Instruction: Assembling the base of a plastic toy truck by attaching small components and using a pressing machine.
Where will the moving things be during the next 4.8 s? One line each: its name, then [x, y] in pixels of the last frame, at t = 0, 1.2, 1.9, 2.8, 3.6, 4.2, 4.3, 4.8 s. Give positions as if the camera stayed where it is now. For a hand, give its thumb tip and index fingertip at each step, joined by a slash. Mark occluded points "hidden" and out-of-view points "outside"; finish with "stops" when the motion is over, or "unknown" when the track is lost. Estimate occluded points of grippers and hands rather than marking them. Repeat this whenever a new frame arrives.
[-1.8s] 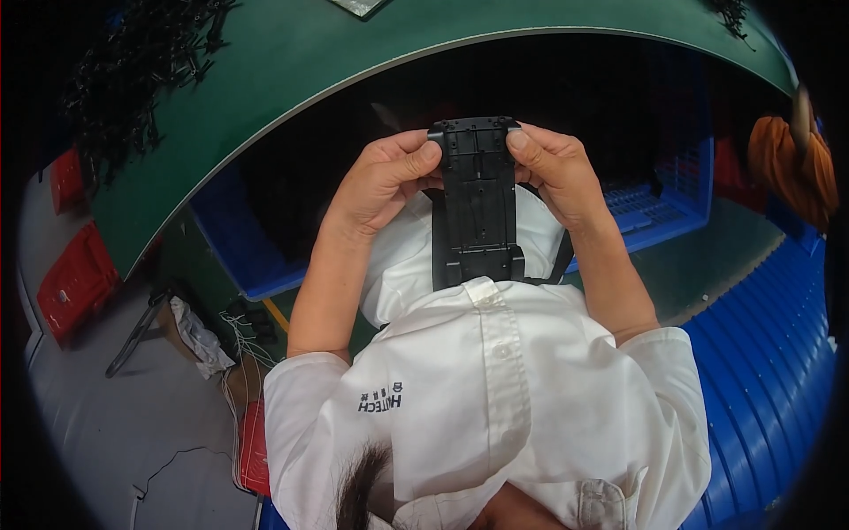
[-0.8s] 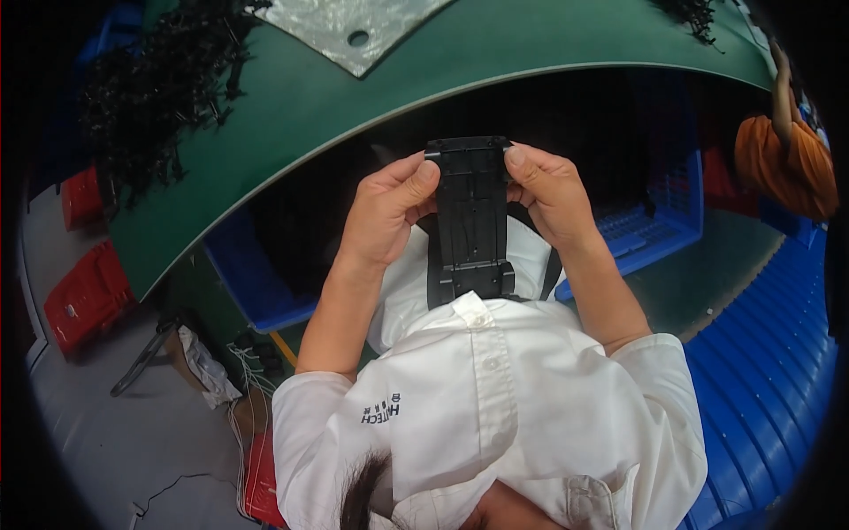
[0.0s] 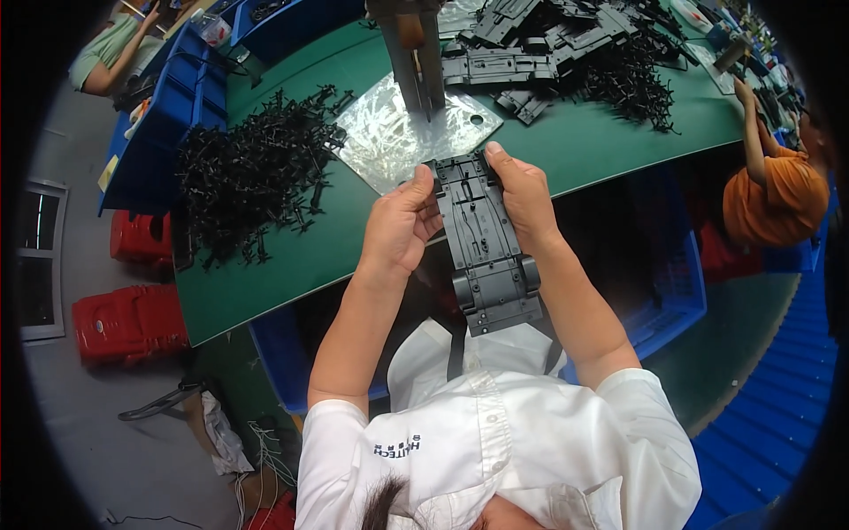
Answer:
black plastic toy truck chassis: [483, 238] [466, 202] [468, 197] [470, 191] [471, 186] stops
left hand: [422, 165]/[440, 177] [412, 130]/[423, 139] [413, 124]/[422, 131] [413, 118]/[420, 127] [414, 117]/[423, 124] stops
right hand: [494, 145]/[477, 167] [481, 115]/[462, 132] [483, 108]/[464, 121] [484, 104]/[468, 120] stops

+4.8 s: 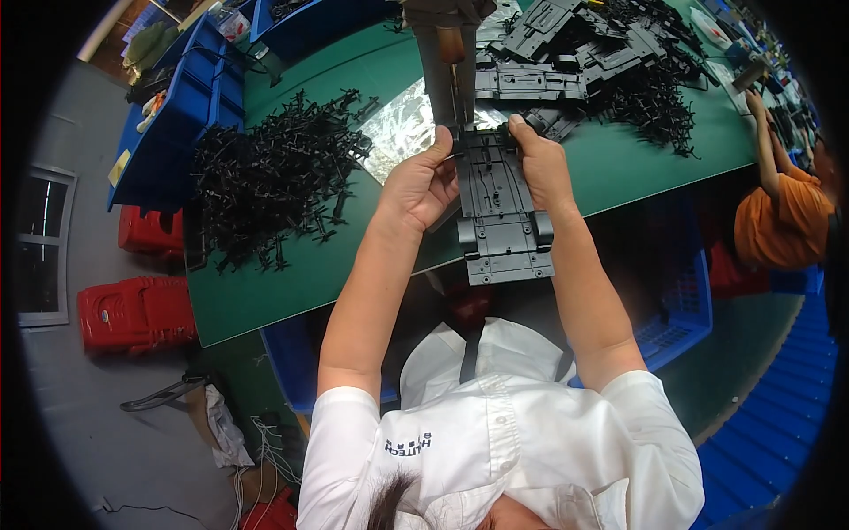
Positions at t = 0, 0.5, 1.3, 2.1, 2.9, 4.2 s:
black plastic toy truck chassis: [499, 201] [497, 199] [465, 224] [462, 224] [462, 224] [459, 217]
left hand: [444, 128]/[456, 138] [445, 129]/[457, 138] [417, 156]/[433, 161] [408, 148]/[425, 159] [409, 148]/[425, 160] [406, 141]/[417, 150]
right hand: [515, 117]/[498, 133] [513, 118]/[500, 135] [488, 139]/[471, 156] [481, 134]/[470, 153] [482, 134]/[471, 151] [480, 127]/[474, 147]

